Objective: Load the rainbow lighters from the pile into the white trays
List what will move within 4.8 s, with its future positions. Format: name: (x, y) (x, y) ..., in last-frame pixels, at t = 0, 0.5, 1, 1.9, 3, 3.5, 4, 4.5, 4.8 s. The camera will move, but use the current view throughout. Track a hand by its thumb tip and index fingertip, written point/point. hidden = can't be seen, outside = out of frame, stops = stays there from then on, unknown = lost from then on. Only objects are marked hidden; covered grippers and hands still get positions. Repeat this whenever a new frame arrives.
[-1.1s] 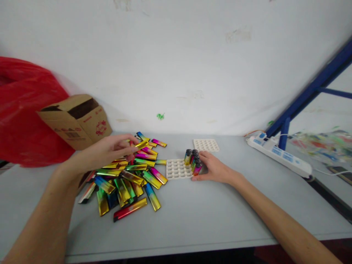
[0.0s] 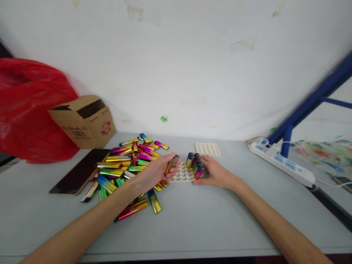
gold metallic lighter: (172, 164) (172, 164) (170, 164) (189, 165) stops
pink-gold lighter: (145, 158) (145, 158) (145, 158) (145, 158) hidden (147, 155) (146, 137) (165, 157) (163, 158)
left hand: (178, 154)/(177, 169) (179, 152)/(180, 167) (178, 156)/(175, 166) (189, 166)/(191, 163) (165, 156)/(165, 156) (149, 157)/(150, 157) (148, 135)/(148, 135) (168, 145)/(171, 160) (169, 147)/(166, 163)

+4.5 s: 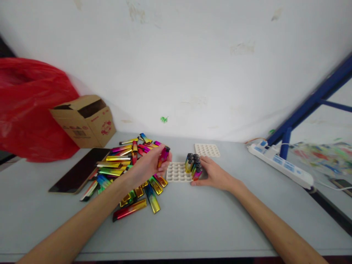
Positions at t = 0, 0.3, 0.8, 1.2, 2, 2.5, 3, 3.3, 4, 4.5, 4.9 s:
pink-gold lighter: (163, 157) (162, 158) (161, 158) (163, 157) (181, 167) (187, 168) stops
blue-gold lighter: (152, 199) (152, 199) (152, 199) (152, 199) (152, 199) (152, 199) (152, 199) (152, 199) (159, 196) (162, 196) (172, 151)
left hand: (167, 145)/(170, 160) (168, 148)/(164, 163) (170, 157)/(161, 165) (174, 155)/(164, 164) (185, 164)/(186, 164) (191, 171)/(193, 167) (189, 174)/(193, 160) (158, 170)/(157, 165) (146, 198)/(162, 194) (161, 197)/(164, 193) (174, 154)/(171, 147)

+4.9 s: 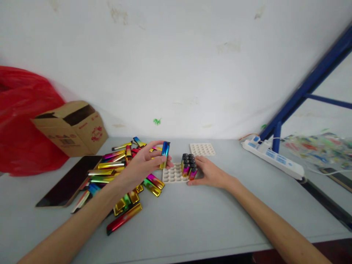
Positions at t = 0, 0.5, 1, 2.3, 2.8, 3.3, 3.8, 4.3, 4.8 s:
blue-gold lighter: (164, 155) (158, 161) (156, 162) (184, 172) stops
blue-gold lighter: (153, 167) (153, 167) (153, 167) (153, 167) (153, 167) (153, 167) (153, 167) (155, 165) (158, 154)
left hand: (167, 157)/(165, 149) (169, 156)/(163, 168) (164, 158)/(157, 168) (187, 176)/(191, 172) (189, 175)/(193, 170) (188, 176)/(192, 165) (165, 165)/(165, 163) (156, 167)/(156, 166) (162, 155)/(162, 153)

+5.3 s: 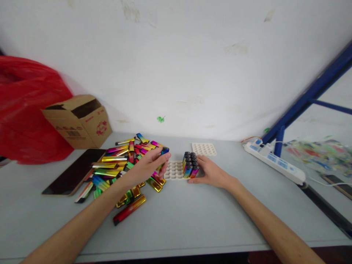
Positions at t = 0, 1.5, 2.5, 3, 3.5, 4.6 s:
blue-gold lighter: (163, 155) (177, 160) (180, 158) stops
green-gold lighter: (154, 184) (154, 184) (154, 184) (154, 184) (152, 178) (159, 161)
left hand: (171, 154)/(166, 165) (178, 158)/(178, 156) (174, 164)/(176, 148) (156, 185)/(160, 176) (157, 180)/(159, 179) (169, 153)/(169, 164)

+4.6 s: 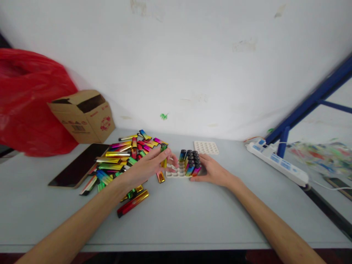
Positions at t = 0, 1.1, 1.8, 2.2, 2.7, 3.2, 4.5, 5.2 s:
green-gold lighter: (164, 156) (166, 161) (169, 158) (180, 157) (185, 158) stops
pink-gold lighter: (149, 148) (149, 148) (149, 148) (149, 148) (149, 148) hidden (158, 143) (163, 152)
left hand: (173, 149)/(172, 160) (170, 153)/(167, 166) (176, 153)/(174, 156) (181, 159)/(183, 158) (182, 160)/(186, 152) (169, 150)/(173, 146) (162, 140)/(163, 143) (168, 145)/(175, 144)

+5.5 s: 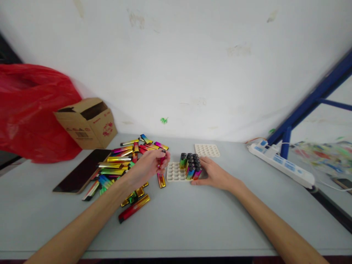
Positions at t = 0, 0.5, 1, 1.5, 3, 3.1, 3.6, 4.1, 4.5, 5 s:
pink-gold lighter: (162, 157) (164, 156) (171, 162) (183, 166) stops
pink-gold lighter: (161, 179) (161, 179) (161, 179) (161, 179) (160, 166) (160, 160) (165, 161) stops
left hand: (167, 155)/(168, 159) (169, 150)/(172, 153) (177, 158)/(179, 161) (183, 168)/(186, 164) (158, 171)/(159, 165) (159, 160)/(160, 157) (168, 150)/(172, 161) (167, 155)/(165, 165) stops

